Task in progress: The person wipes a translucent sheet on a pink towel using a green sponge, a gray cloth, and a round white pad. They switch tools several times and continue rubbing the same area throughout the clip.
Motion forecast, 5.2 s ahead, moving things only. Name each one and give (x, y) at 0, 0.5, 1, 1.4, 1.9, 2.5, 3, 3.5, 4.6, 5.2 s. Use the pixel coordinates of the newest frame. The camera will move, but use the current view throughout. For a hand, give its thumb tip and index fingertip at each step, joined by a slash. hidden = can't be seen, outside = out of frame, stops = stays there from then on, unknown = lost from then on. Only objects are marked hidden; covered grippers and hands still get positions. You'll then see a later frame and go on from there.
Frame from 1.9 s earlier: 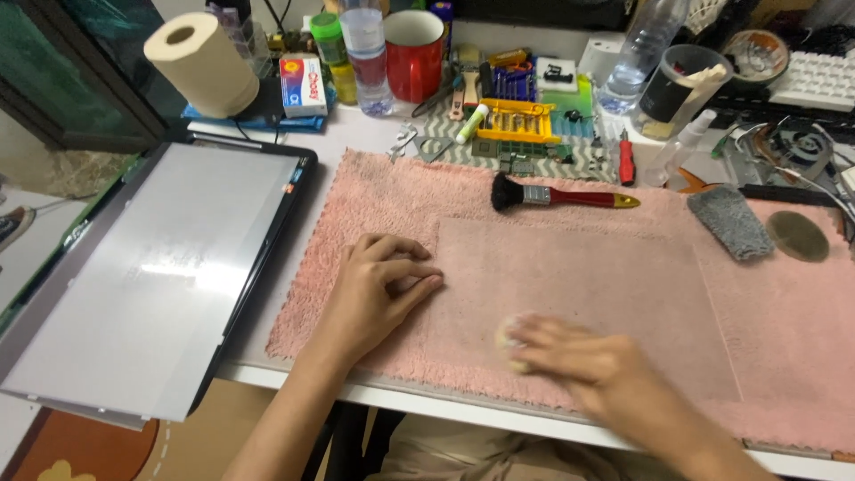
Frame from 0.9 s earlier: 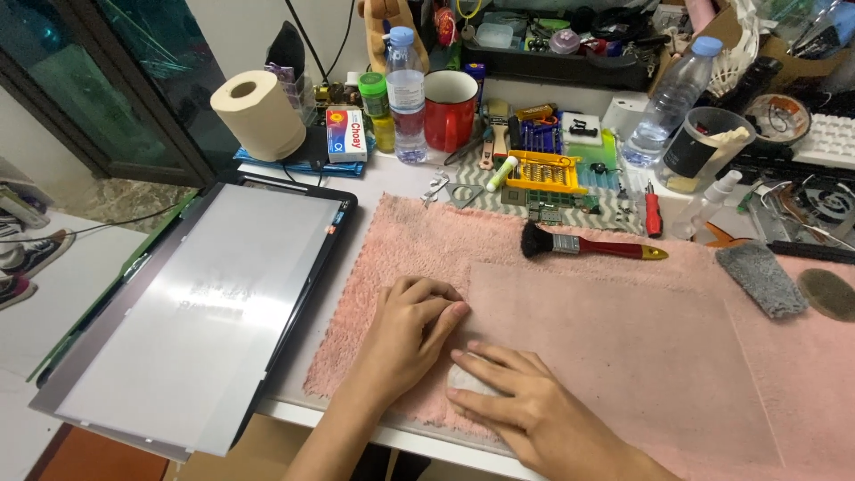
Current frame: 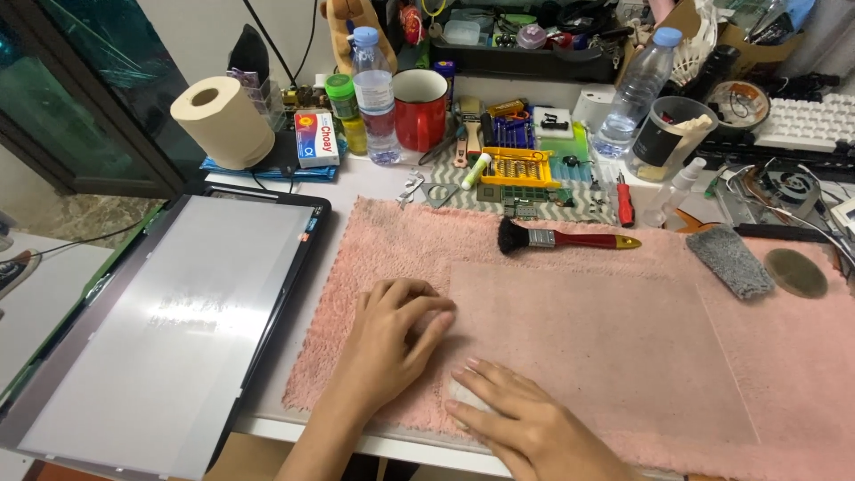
round white and yellow pad: (468, 391) (485, 307) (505, 298) (527, 386) (538, 294) (563, 286) (587, 364) (606, 386) (632, 286) (665, 308)
left hand: (451, 320)/(452, 310) (456, 332)/(454, 310) stops
right hand: (480, 435)/(448, 408) (481, 328)/(463, 302) (506, 311)/(486, 292) (545, 421)/(512, 386) (541, 313)/(523, 285) (563, 305)/(550, 277) (598, 389)/(571, 347) (624, 423)/(593, 373) (629, 301)/(619, 273) (666, 331)/(656, 294)

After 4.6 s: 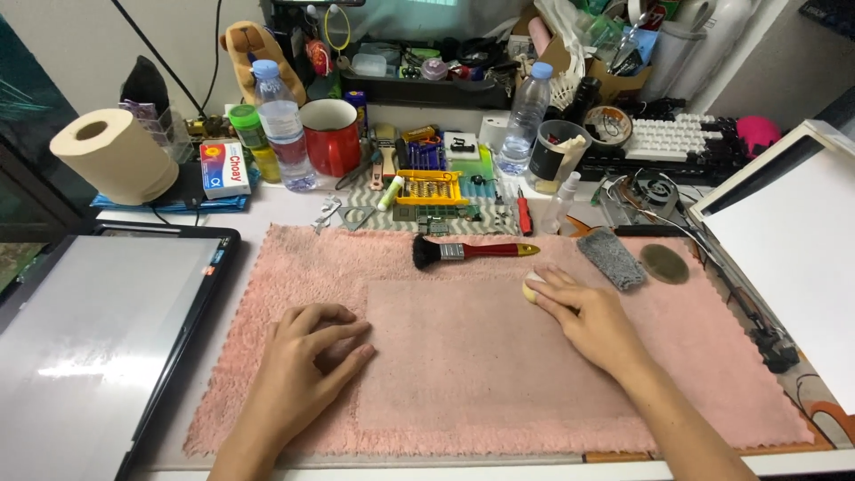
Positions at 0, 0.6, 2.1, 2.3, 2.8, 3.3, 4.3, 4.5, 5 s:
round white and yellow pad: (534, 287) (564, 304) (570, 296) (468, 302) (492, 320) (457, 325) (421, 356) (378, 361) (579, 351)
left hand: (373, 355)/(371, 328) (373, 353)/(371, 326) (369, 352)/(342, 281) (359, 338)/(342, 282) (358, 340)/(364, 323) (348, 328)/(364, 318) (340, 327)/(366, 323) stops
right hand: (533, 301)/(523, 277) (566, 325)/(556, 292) (578, 310)/(557, 284) (466, 316)/(451, 291) (516, 346)/(474, 329) (473, 358)/(434, 329) (447, 386)/(395, 366) (396, 398)/(355, 364) (580, 373)/(558, 339)

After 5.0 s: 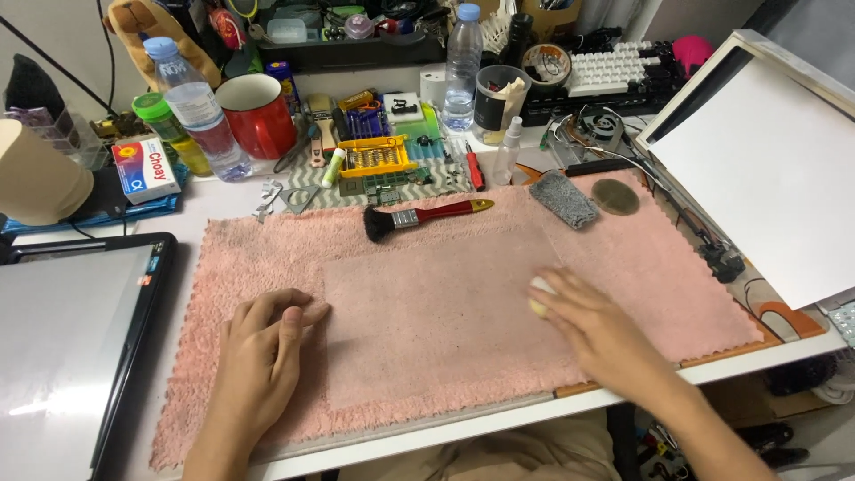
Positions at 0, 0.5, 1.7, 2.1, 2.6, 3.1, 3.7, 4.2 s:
translucent plastic sheet: (457, 310) (457, 310) (446, 307) (472, 286) (489, 289) (469, 310) (463, 309) (477, 304)
round white and yellow pad: (542, 295) (331, 358) (612, 256) hidden hidden hidden hidden (627, 262)
left hand: (298, 315)/(325, 305) (294, 315)/(324, 306) (309, 280)/(302, 260) (316, 273)/(341, 252) (294, 282)/(315, 252) (157, 289)/(194, 226) (274, 266)/(314, 241) (290, 270)/(329, 248)
right hand: (545, 316)/(522, 287) (329, 401)/(307, 371) (596, 271)/(604, 232) (602, 250)/(603, 215) (645, 236)/(614, 188) (619, 256)/(629, 224) (577, 256)/(574, 225) (620, 286)/(610, 239)

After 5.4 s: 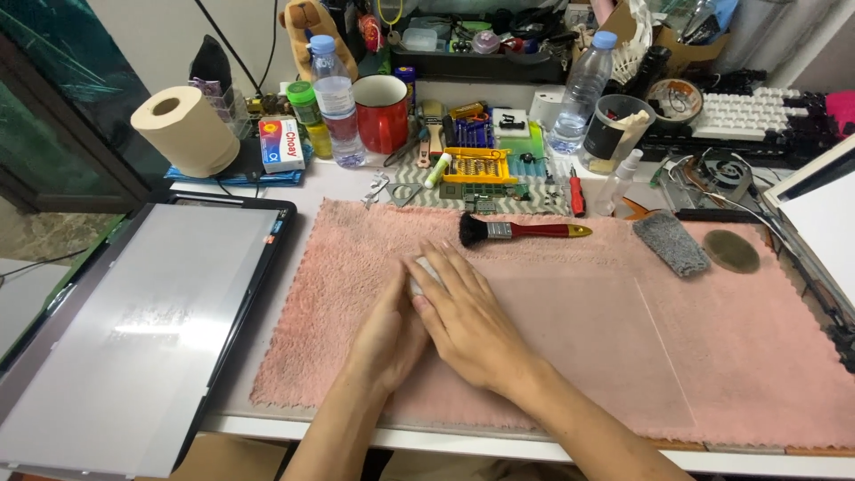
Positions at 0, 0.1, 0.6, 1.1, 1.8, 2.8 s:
round white and yellow pad: (422, 278) (434, 279) (570, 290) (573, 294) (545, 306) (535, 329)
right hand: (419, 302)/(408, 263) (435, 304)/(422, 263) (568, 311)/(564, 282) (568, 303)/(562, 282) (542, 315)/(542, 291) (533, 345)/(528, 307)

